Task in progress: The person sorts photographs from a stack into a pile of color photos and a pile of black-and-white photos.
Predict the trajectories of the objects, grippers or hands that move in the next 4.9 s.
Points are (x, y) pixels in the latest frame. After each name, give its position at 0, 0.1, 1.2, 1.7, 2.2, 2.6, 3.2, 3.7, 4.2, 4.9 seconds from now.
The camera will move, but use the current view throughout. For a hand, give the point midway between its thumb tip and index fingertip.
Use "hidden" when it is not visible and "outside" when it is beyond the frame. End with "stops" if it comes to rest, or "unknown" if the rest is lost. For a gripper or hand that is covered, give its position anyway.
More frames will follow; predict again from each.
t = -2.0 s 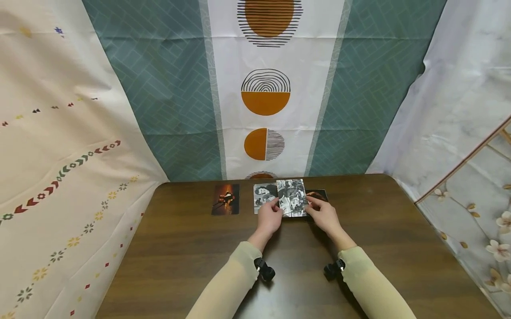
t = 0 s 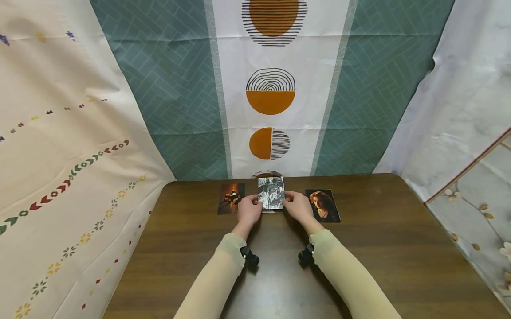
left hand: (257, 199) (258, 200) (259, 203) (260, 202) (259, 202) (259, 202) (259, 201) (261, 201) (287, 206) (309, 211)
right hand: (282, 197) (282, 198) (283, 200) (282, 200) (282, 201) (282, 201) (282, 200) (286, 199) (308, 202) (336, 209)

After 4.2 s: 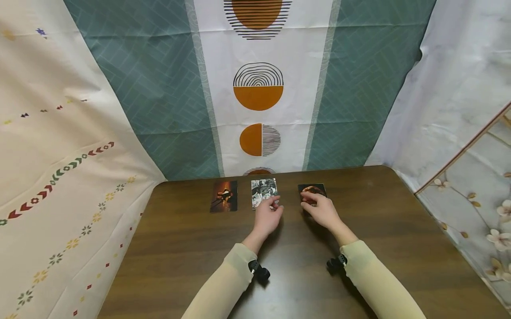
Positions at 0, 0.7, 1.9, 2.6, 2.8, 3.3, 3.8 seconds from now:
color portrait photo of a woman: (313, 192) (316, 200) (316, 199) (316, 195) (314, 193) (302, 191) (281, 192)
left hand: (278, 203) (301, 207) (302, 208) (303, 204) (300, 203) (288, 199) (268, 201)
right hand: (300, 198) (328, 204) (327, 205) (327, 202) (326, 201) (313, 198) (294, 201)

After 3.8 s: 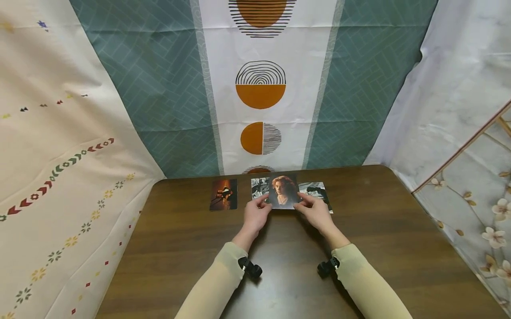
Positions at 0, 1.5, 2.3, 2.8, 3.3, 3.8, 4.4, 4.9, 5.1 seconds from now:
color portrait photo of a woman: (283, 191) (224, 196) stops
left hand: (269, 200) (211, 208) (213, 205) (212, 206) (212, 205) (212, 205) (211, 203) (234, 203) (250, 205)
right hand: (294, 199) (234, 205) (231, 201) (232, 202) (231, 202) (231, 203) (236, 204) (256, 209) (270, 209)

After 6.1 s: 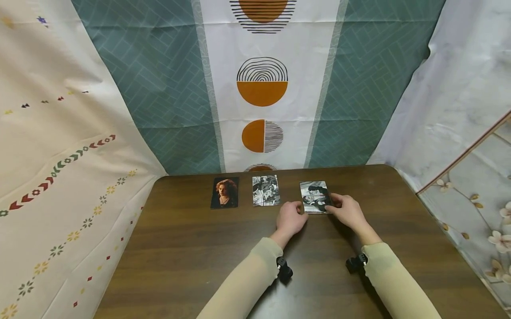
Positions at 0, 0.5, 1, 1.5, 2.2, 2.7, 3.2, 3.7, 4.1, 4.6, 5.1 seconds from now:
black-and-white photo with dark-suited figure: (316, 197) (316, 197) (316, 196) (315, 195) (314, 193) (309, 192) (298, 191) (284, 191) (273, 190) (264, 191) (264, 187)
left hand: (302, 210) (305, 209) (305, 209) (305, 206) (302, 204) (297, 204) (285, 202) (272, 201) (262, 201) (253, 203) (253, 198)
right hand: (327, 201) (327, 204) (327, 204) (327, 202) (325, 202) (320, 201) (310, 200) (295, 199) (284, 199) (275, 200) (274, 195)

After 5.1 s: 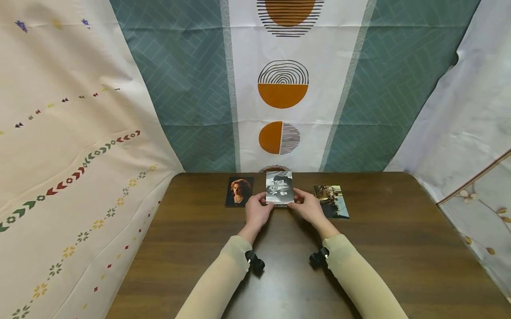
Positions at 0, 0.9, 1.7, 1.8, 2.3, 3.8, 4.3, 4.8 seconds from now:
left hand: (268, 199) (268, 201) (267, 202) (267, 203) (268, 202) (268, 202) (274, 203) (300, 208)
right hand: (289, 197) (289, 198) (289, 200) (289, 200) (289, 201) (290, 201) (300, 202) (330, 204)

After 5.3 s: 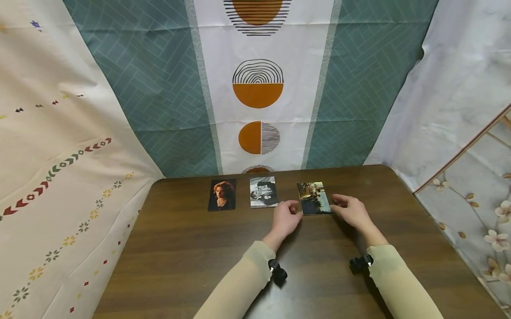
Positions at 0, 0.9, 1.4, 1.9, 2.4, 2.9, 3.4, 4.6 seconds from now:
color outdoor scene photo: (314, 198) (313, 197) (313, 198) (313, 198) (313, 196) (313, 195) (307, 195) (240, 192)
left hand: (298, 209) (302, 206) (301, 206) (301, 207) (300, 207) (300, 207) (293, 202) (228, 201)
right hand: (330, 201) (328, 203) (326, 204) (326, 204) (324, 202) (324, 202) (317, 200) (250, 199)

